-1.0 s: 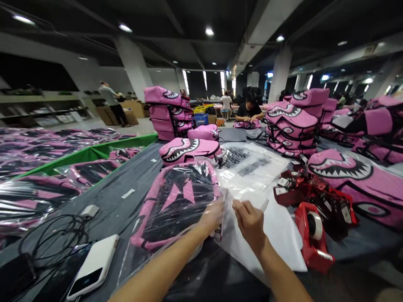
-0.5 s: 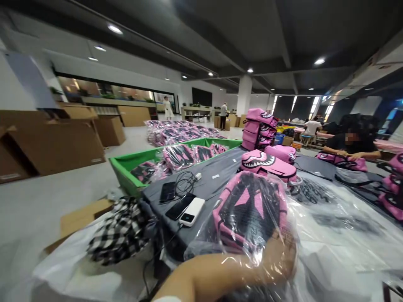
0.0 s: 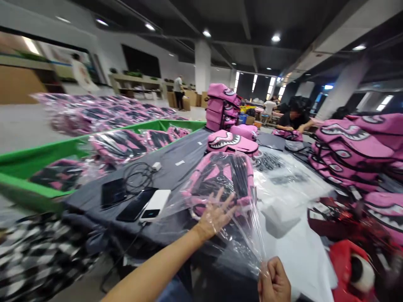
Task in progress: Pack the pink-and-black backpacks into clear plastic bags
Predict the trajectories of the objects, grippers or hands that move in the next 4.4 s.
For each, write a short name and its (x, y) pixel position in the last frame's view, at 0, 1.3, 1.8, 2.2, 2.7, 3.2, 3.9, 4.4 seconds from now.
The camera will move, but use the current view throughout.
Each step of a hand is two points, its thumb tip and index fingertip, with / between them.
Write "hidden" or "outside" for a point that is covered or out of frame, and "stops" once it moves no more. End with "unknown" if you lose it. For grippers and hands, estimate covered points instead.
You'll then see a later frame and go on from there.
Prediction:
pink-and-black backpack: (222, 186) (228, 194) stops
clear plastic bag: (219, 204) (219, 218) (219, 216) (225, 211) (221, 214) (224, 211) (226, 207) (225, 204)
right hand: (266, 261)/(271, 281) (293, 287)/outside outside (269, 274)/(276, 290) (290, 268)/(294, 287) (296, 291)/(296, 286) (292, 246)/(291, 250) (293, 247)/(293, 250)

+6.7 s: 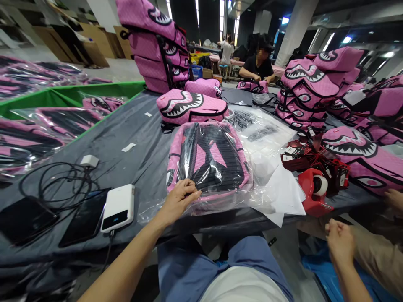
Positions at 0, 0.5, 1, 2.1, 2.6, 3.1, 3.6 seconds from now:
left hand: (200, 191)/(193, 201) (201, 190)/(195, 200) (200, 189)/(194, 199) (185, 192)/(176, 199) stops

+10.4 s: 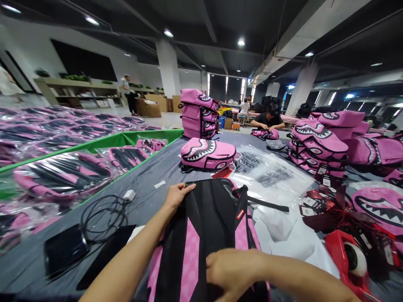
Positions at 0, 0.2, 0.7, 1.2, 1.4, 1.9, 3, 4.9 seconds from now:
pink-and-black backpack: (208, 245) (209, 245) (210, 239) (211, 240) (211, 244) (208, 237) (208, 236) (210, 251)
left hand: (196, 185)/(182, 194) (198, 189)/(190, 193) (227, 185)/(233, 173) (231, 195)/(234, 197) (228, 194)/(227, 199) (230, 231)/(221, 239) (235, 186)/(232, 194) unknown
right hand: outside/(210, 294) (232, 203)/(234, 208) (237, 178)/(240, 180) (238, 184)/(240, 181) (232, 186)/(232, 180) (245, 178)/(244, 178) (237, 175)/(237, 178) (220, 172)/(221, 179)

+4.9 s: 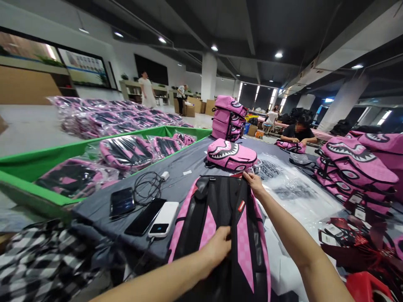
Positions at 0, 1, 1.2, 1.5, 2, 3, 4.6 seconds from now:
pink-and-black backpack: (220, 239) (219, 235) (219, 234) (218, 232) (216, 259) (219, 238) (216, 233)
right hand: (242, 172)/(240, 179) (231, 185)/(231, 178) (231, 185)/(231, 179) (232, 187)/(233, 181) (236, 204)/(233, 197) (227, 201)/(227, 192) (207, 281)/(209, 274)

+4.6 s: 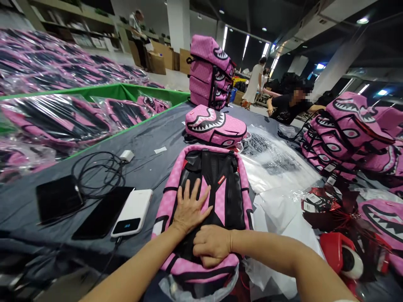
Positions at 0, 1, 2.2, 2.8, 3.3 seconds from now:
clear plastic bag: hidden hidden (261, 151) (266, 188) (276, 196)
left hand: (211, 208)/(211, 190) (223, 195)/(224, 180) (222, 193)/(224, 179) (239, 182)/(236, 188) (272, 222)/(259, 220)
right hand: (198, 264)/(199, 257) (231, 173)/(228, 172) (286, 114)/(285, 123) (255, 232)/(251, 232) (263, 238)/(264, 227)

